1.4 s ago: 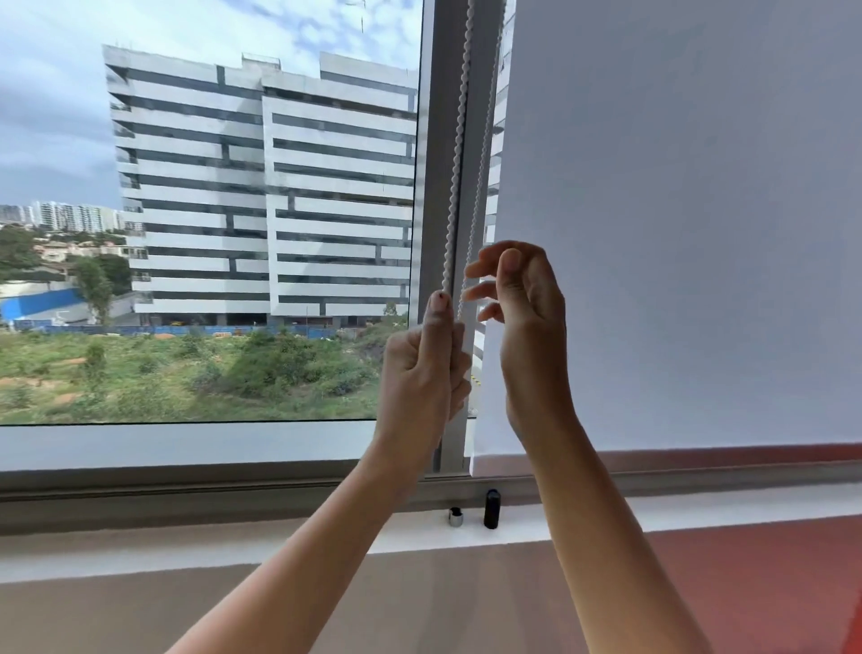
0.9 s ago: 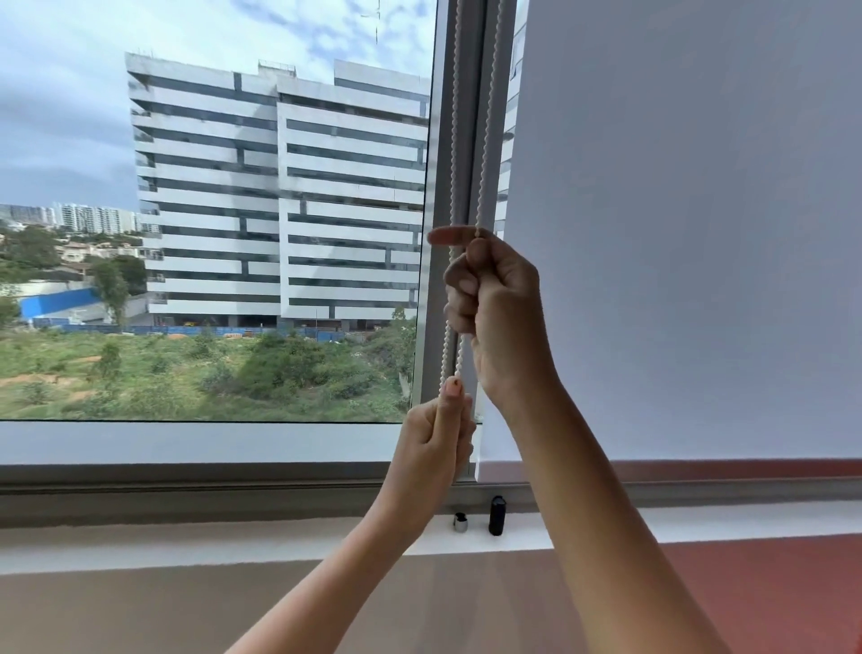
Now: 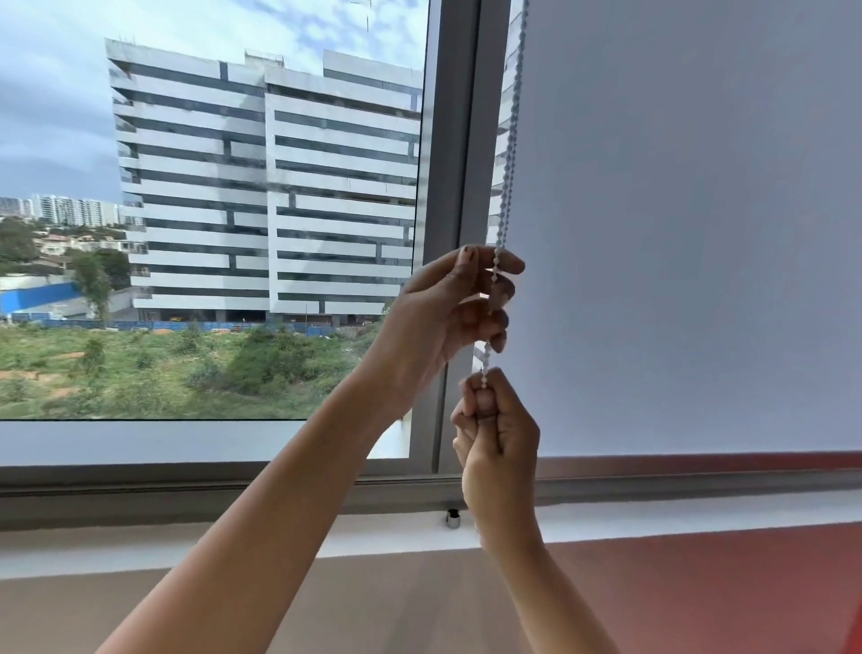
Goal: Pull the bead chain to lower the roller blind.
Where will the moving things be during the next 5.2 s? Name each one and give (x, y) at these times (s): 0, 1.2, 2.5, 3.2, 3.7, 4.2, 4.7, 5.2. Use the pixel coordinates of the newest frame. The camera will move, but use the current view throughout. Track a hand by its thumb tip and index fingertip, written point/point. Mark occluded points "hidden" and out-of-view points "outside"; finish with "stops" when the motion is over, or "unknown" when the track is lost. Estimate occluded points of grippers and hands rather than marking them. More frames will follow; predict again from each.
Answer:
white bead chain: (502, 229) (474, 229) (525, 220) (511, 172) (477, 216) (457, 228) (521, 207) (518, 226)
left hand: (477, 246)/(516, 279) (456, 406)/(451, 468) (502, 258)/(545, 280) (503, 194)/(510, 269) (471, 263)/(490, 341) (443, 387)/(450, 442) (431, 357)/(468, 388) (469, 264)/(517, 265)
right hand: (474, 399)/(454, 413) (488, 256)/(455, 244) (523, 359)/(496, 349) (486, 413)/(463, 430) (576, 274)/(534, 257) (482, 265)/(445, 263) (501, 280)/(488, 306) (494, 373)/(471, 390)

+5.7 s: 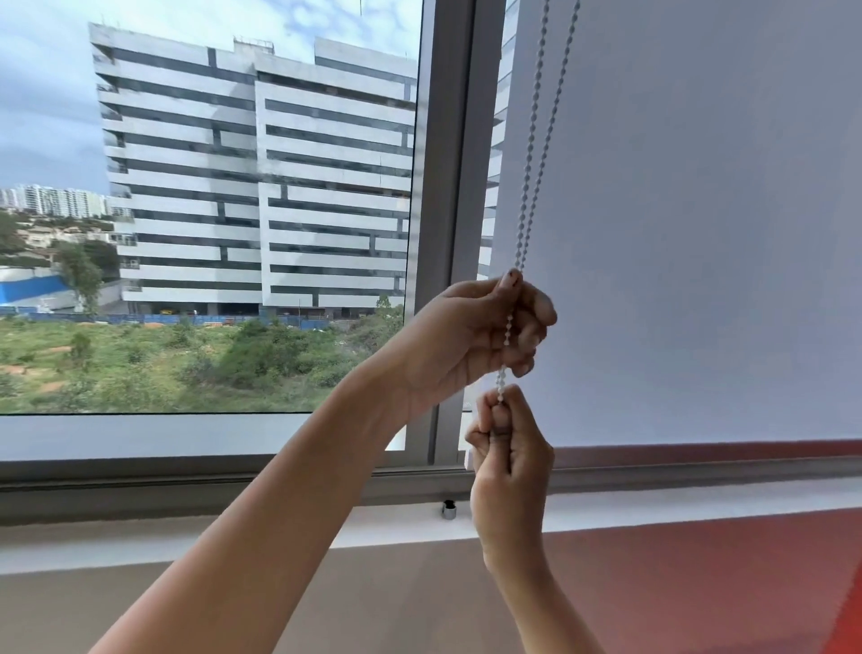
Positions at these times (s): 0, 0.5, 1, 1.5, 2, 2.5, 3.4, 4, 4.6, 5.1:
white bead chain: (523, 222) (475, 221) (458, 229) (473, 204) (536, 206) (532, 218) (485, 180) (471, 197) (508, 183) (486, 199)
left hand: (516, 275)/(546, 319) (473, 256)/(462, 323) (435, 311)/(443, 383) (444, 381)/(438, 452) (452, 337)/(490, 380) (492, 255)/(524, 283) (481, 221)/(472, 314) (452, 373)/(434, 440) (429, 292)/(468, 341) (470, 235)/(511, 267)
right hand: (497, 412)/(479, 430) (462, 403)/(440, 405) (503, 276)/(465, 281) (472, 243)/(438, 243) (519, 279)/(508, 286) (512, 415)/(502, 421) (514, 303)/(483, 293) (484, 217)/(435, 220) (498, 236)/(479, 261) (462, 404)/(440, 424)

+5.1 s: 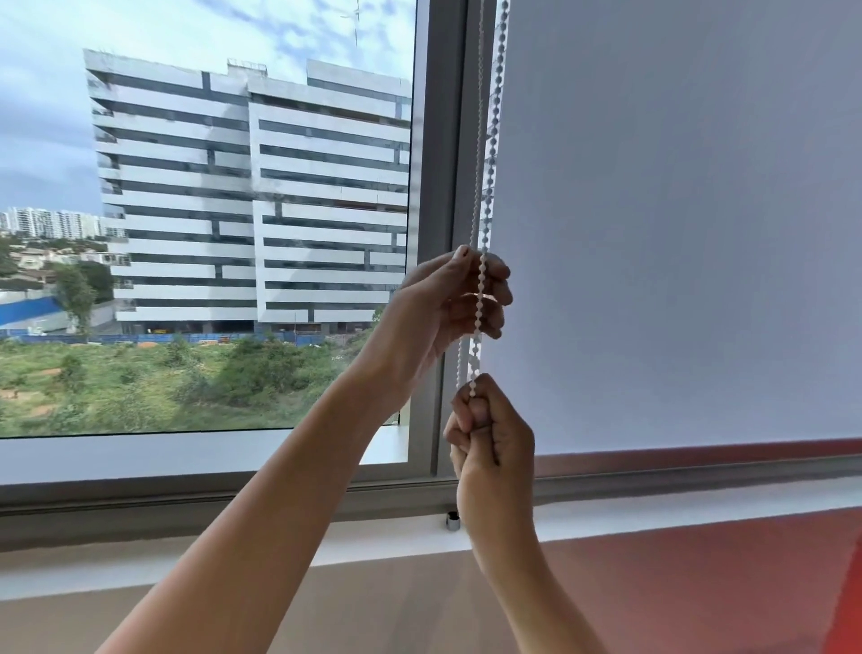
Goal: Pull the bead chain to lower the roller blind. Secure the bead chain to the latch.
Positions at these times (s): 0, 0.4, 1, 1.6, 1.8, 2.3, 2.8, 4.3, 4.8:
white bead chain: (486, 216) (468, 181) (478, 227) (497, 206) (509, 207) (495, 221) (494, 190) (451, 287) (431, 280)
left hand: (472, 249)/(512, 278) (463, 214)/(451, 281) (464, 334)/(457, 402) (466, 374)/(455, 432) (459, 356)/(464, 416) (453, 259)/(492, 282) (486, 213)/(497, 260) (450, 436)/(444, 425) (416, 416)/(410, 401)
right hand: (468, 410)/(449, 429) (455, 395)/(442, 424) (514, 296)/(478, 295) (488, 268)/(467, 268) (497, 280)/(485, 276) (472, 338)/(462, 360) (485, 364)/(463, 370) (486, 523)/(464, 509) (452, 521)/(438, 506)

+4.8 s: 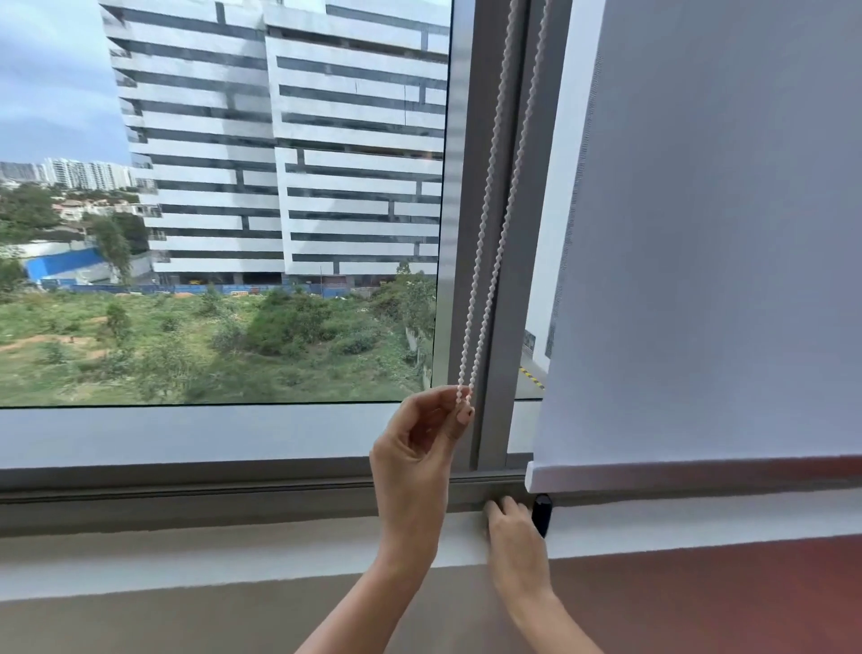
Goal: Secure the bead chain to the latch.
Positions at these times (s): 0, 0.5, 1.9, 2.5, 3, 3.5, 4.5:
white bead chain: (496, 216) (490, 217) (523, 247) (523, 253) (515, 254) (506, 247) (492, 262)
black latch body: (541, 515) (541, 515) (541, 515) (541, 515) (541, 515) (531, 521) (495, 490)
left hand: (470, 414)/(461, 394) (466, 402)/(460, 382) (492, 430)/(495, 409) (515, 439)/(511, 422) (506, 442)/(502, 421) (500, 438)/(491, 422) (491, 445)/(492, 431)
right hand: (500, 523)/(482, 503) (495, 531)/(475, 498) (501, 443)/(495, 424) (574, 491)/(577, 491) (529, 519)/(557, 506) (524, 526)/(535, 515) (491, 501)/(490, 462)

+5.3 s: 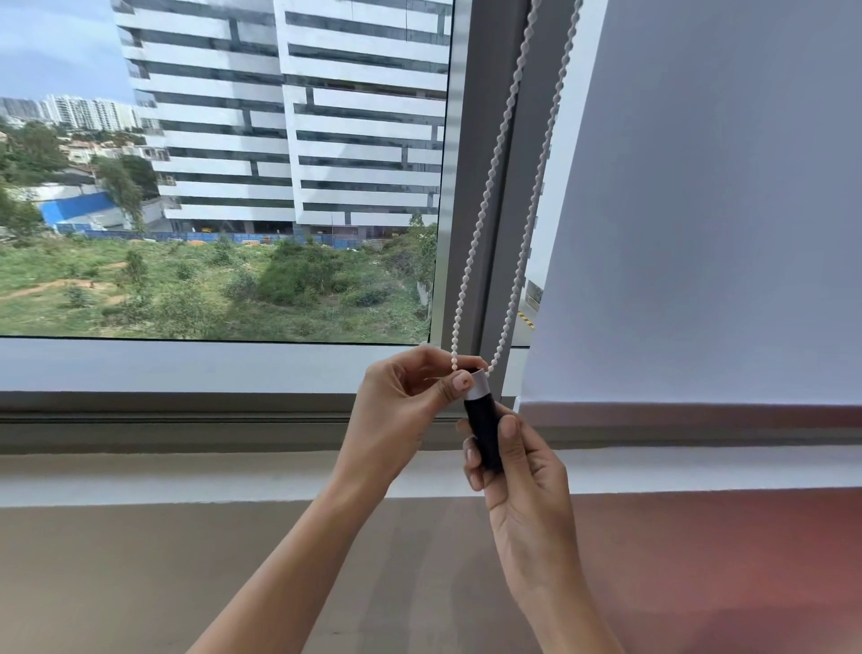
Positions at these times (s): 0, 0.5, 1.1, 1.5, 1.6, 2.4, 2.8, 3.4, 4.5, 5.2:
white bead chain: (488, 196) (488, 197) (504, 193) (494, 188) (516, 186) (523, 191) (525, 186) (496, 184) (492, 190) (522, 196)
small silver latch cap: (475, 384) (483, 394) (482, 394) (482, 406) (483, 405) (482, 400) (481, 400) (494, 374) (491, 383) (492, 397)
black latch body: (485, 430) (486, 444) (486, 462) (484, 474) (482, 471) (472, 453) (463, 433) (455, 443) (446, 428) (454, 436)
left hand: (476, 378)/(474, 380) (476, 389)/(463, 391) (488, 392)/(490, 386) (482, 397)/(492, 393) (492, 400)/(493, 388) (497, 427)/(496, 422) (456, 445)/(490, 440) (436, 452)/(475, 449) (504, 423)/(475, 407) (507, 440)/(482, 417)
right hand: (501, 422)/(466, 408) (489, 419)/(457, 415) (501, 411)/(461, 418) (497, 421)/(455, 427) (493, 424)/(450, 423) (482, 397)/(470, 365) (476, 397)/(467, 384) (489, 384)/(477, 365) (483, 395)/(480, 366) (478, 413)/(477, 381)

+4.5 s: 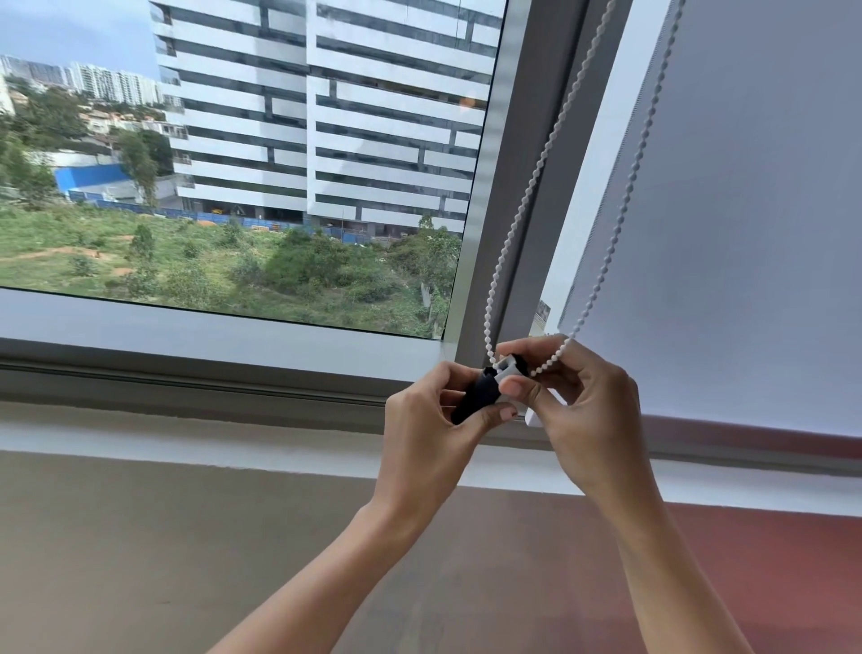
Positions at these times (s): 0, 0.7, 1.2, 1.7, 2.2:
white bead chain: (529, 193) (555, 202) (563, 212) (557, 206) (579, 203)
small silver latch cap: (509, 369) (508, 383) (518, 389) (514, 384) (520, 381)
black latch body: (475, 396) (479, 408) (484, 417) (493, 418) (503, 418)
left hand: (517, 408)/(492, 391) (517, 426)/(496, 402) (517, 424)/(510, 384) (518, 420)/(514, 401) (528, 429)/(523, 420)
right hand: (500, 380)/(501, 352) (493, 397)/(496, 367) (501, 402)/(512, 378) (499, 399)/(507, 368) (512, 401)/(519, 388)

